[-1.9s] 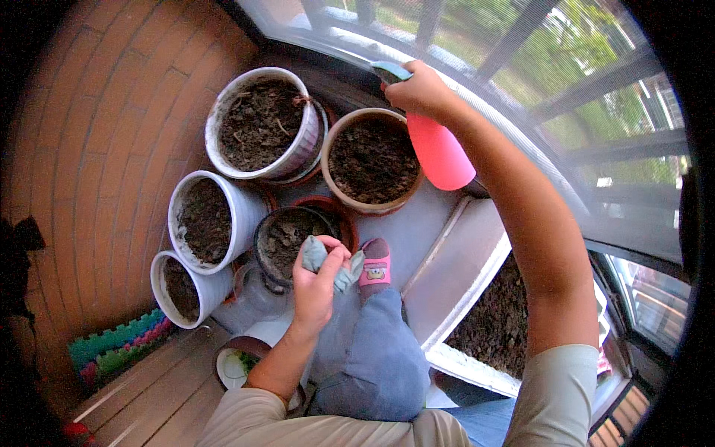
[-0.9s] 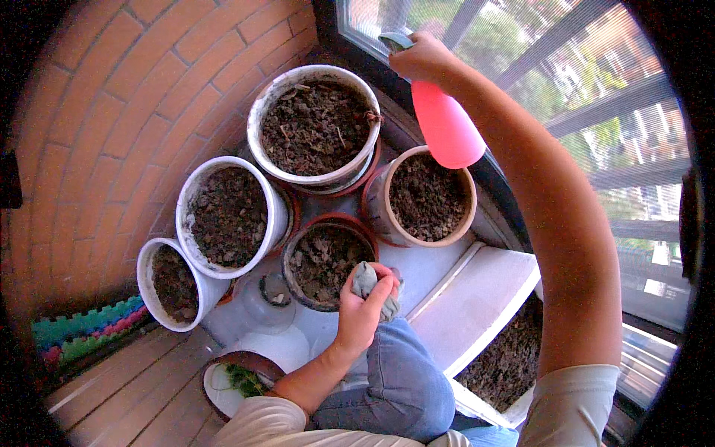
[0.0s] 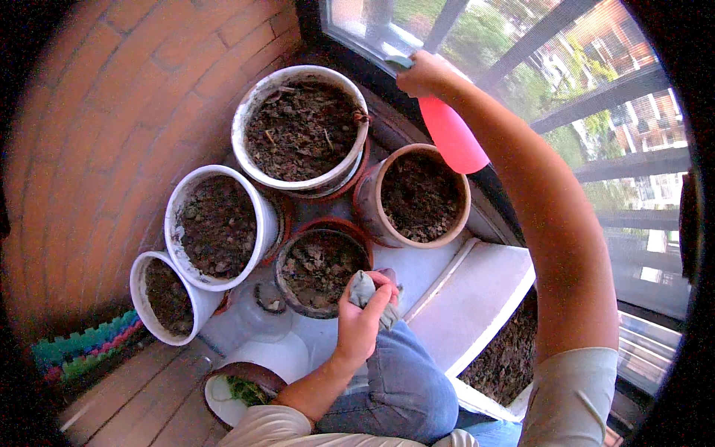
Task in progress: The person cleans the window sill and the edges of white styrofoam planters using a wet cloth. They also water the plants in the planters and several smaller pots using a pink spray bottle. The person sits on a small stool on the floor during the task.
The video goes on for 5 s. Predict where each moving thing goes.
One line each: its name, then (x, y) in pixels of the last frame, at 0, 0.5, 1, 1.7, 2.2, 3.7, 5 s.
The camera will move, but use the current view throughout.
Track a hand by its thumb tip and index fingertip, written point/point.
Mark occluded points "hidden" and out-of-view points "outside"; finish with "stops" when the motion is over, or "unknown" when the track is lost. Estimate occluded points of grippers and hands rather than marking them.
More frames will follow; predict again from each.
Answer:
pink spray bottle: (448, 126) (502, 200) (481, 251) (442, 252) (437, 267) outside outside
grey-green cloth: (372, 296) (371, 297) (384, 301) (387, 303) (391, 301) (495, 432) outside
left hand: (387, 286)/(385, 284) (383, 285)/(379, 281) (392, 286)/(389, 281) (392, 288)/(390, 282) (396, 286)/(395, 281) (518, 443)/(531, 419) outside
right hand: (400, 79)/(408, 77) (467, 151)/(471, 143) (488, 198)/(487, 195) (480, 232)/(484, 232) (455, 228)/(458, 223) outside outside

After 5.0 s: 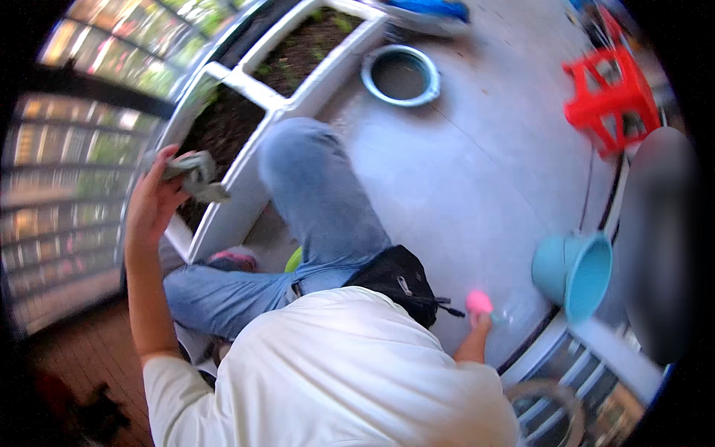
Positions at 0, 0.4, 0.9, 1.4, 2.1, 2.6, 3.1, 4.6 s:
grey-green cloth: (192, 173) (161, 196) (142, 242) (123, 204) (134, 171) (154, 108) (201, 76) (224, 105)
left hand: (159, 157)/(178, 146) (122, 187)/(143, 169) (101, 240)/(111, 230) (140, 224)/(128, 209) (129, 179)/(137, 166) (151, 104)/(154, 103) (197, 75)/(201, 68) (214, 118)/(227, 104)
right hand: (475, 305)/(475, 309) (420, 121)/(415, 94) (164, 225)/(168, 223) (117, 185)/(121, 189) (142, 164)/(137, 160) (204, 47)/(200, 48) (262, 35)/(258, 36) (271, 51)/(267, 52)

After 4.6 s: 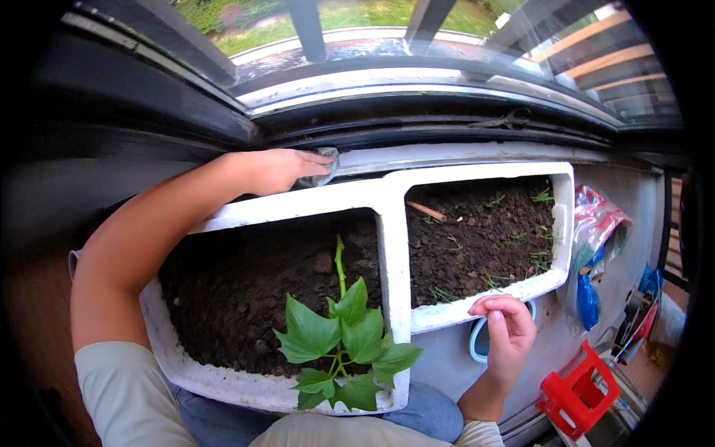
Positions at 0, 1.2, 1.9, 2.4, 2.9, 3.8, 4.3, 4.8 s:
grey-green cloth: (321, 167) (348, 166) (320, 166) (321, 165) (311, 166) (290, 171) (280, 175) (203, 188)
large white styrofoam planter with leafy cutting: (274, 296) (274, 296) (274, 296) (271, 299) (265, 302) (264, 303) (263, 302) (258, 299)
left hand: (289, 174)/(327, 169) (327, 173)/(342, 166) (302, 186)/(315, 177) (305, 184)/(321, 173) (292, 184)/(308, 177) (274, 182)/(295, 172) (259, 187)/(284, 177) (189, 205)/(209, 187)
right hand: (490, 312)/(486, 305) (443, 324)/(436, 320) (352, 256)/(323, 220) (285, 234)/(280, 213) (280, 231)/(278, 213) (282, 227)/(283, 213) (285, 227)/(282, 207) (286, 223)/(289, 207)

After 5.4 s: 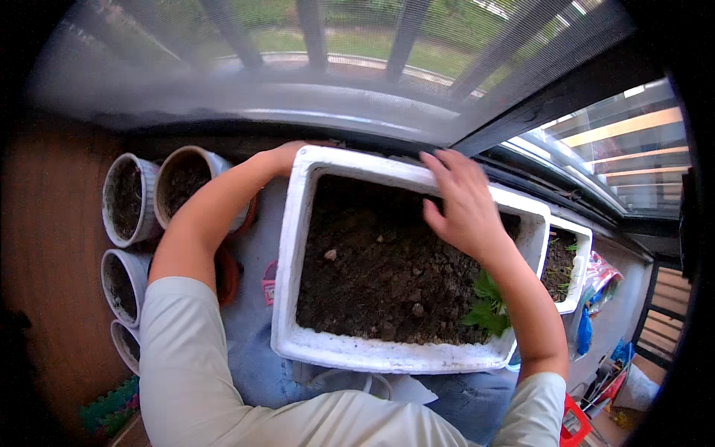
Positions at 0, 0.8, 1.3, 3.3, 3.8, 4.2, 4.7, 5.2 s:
grey-green cloth: (355, 152) (334, 143) (334, 143) (334, 143) (334, 143) (334, 143) (334, 143) (337, 162)
large white styrofoam planter with leafy cutting: (402, 263) (369, 263) (380, 261) (397, 270) (407, 289) (392, 295) stops
left hand: (324, 167)/(337, 150) (326, 165)/(335, 164) (328, 167)/(338, 163) (276, 230)/(271, 211) (290, 235)/(279, 207) (288, 185)/(270, 160) (311, 151)/(318, 144) (306, 167)/(312, 165)
right hand: (433, 200)/(434, 156) (343, 142)/(369, 156) (340, 146)/(366, 160) (486, 289)/(488, 285) (477, 337)/(481, 329) (525, 346)/(535, 330) (404, 182)/(389, 168) (351, 165)/(344, 156)

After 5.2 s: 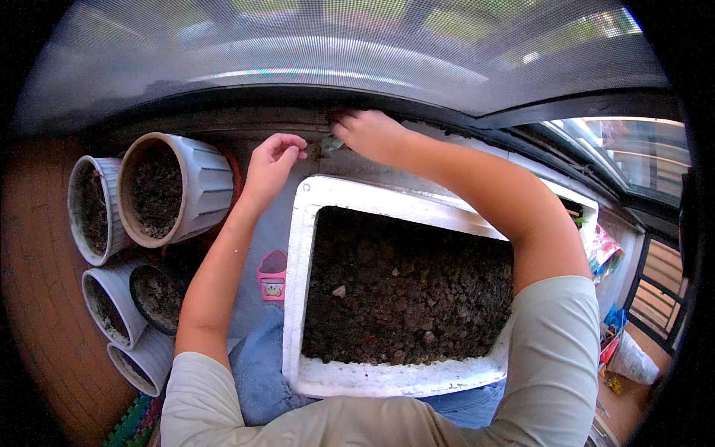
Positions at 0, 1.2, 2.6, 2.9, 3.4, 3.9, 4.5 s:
grey-green cloth: (333, 136) (399, 144) (467, 143) (395, 130) (504, 155) (476, 143) (465, 142)
left hand: (296, 147)/(303, 143) (368, 151)/(375, 141) (309, 151)/(316, 149) (307, 153)/(314, 150) (299, 158)/(305, 155) (302, 158)/(308, 155) (430, 155)/(448, 154)
right hand: (351, 138)/(341, 127) (418, 143)/(403, 130) (466, 151)/(464, 146) (416, 157)/(404, 139) (507, 167)/(502, 154) (477, 151)/(476, 154) (521, 182)/(504, 148)

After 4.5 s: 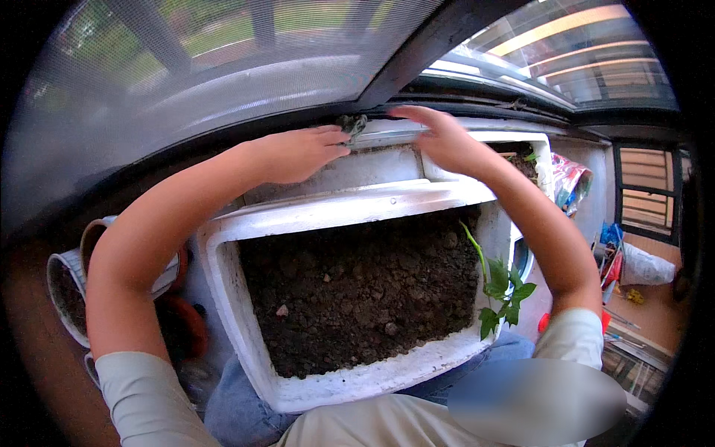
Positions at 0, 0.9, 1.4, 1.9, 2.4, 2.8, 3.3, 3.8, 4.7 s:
grey-green cloth: (352, 129) (280, 138) (182, 165) (238, 145) (159, 176) (195, 167) (248, 146) (171, 178) (154, 176)
left hand: (322, 156)/(342, 147) (257, 156)/(283, 138) (174, 190)/(181, 168) (237, 167)/(250, 149) (167, 190)/(168, 173) (186, 173)/(187, 158) (239, 161)/(242, 143) (171, 193)/(173, 175) (155, 182)/(157, 177)
right hand: (424, 145)/(396, 118) (545, 296)/(543, 290) (542, 285)/(540, 277) (543, 279)/(542, 271) (536, 274)/(533, 266) (532, 272)/(529, 264) (528, 272)/(523, 267) (520, 275)/(514, 271) (516, 278)/(510, 277)

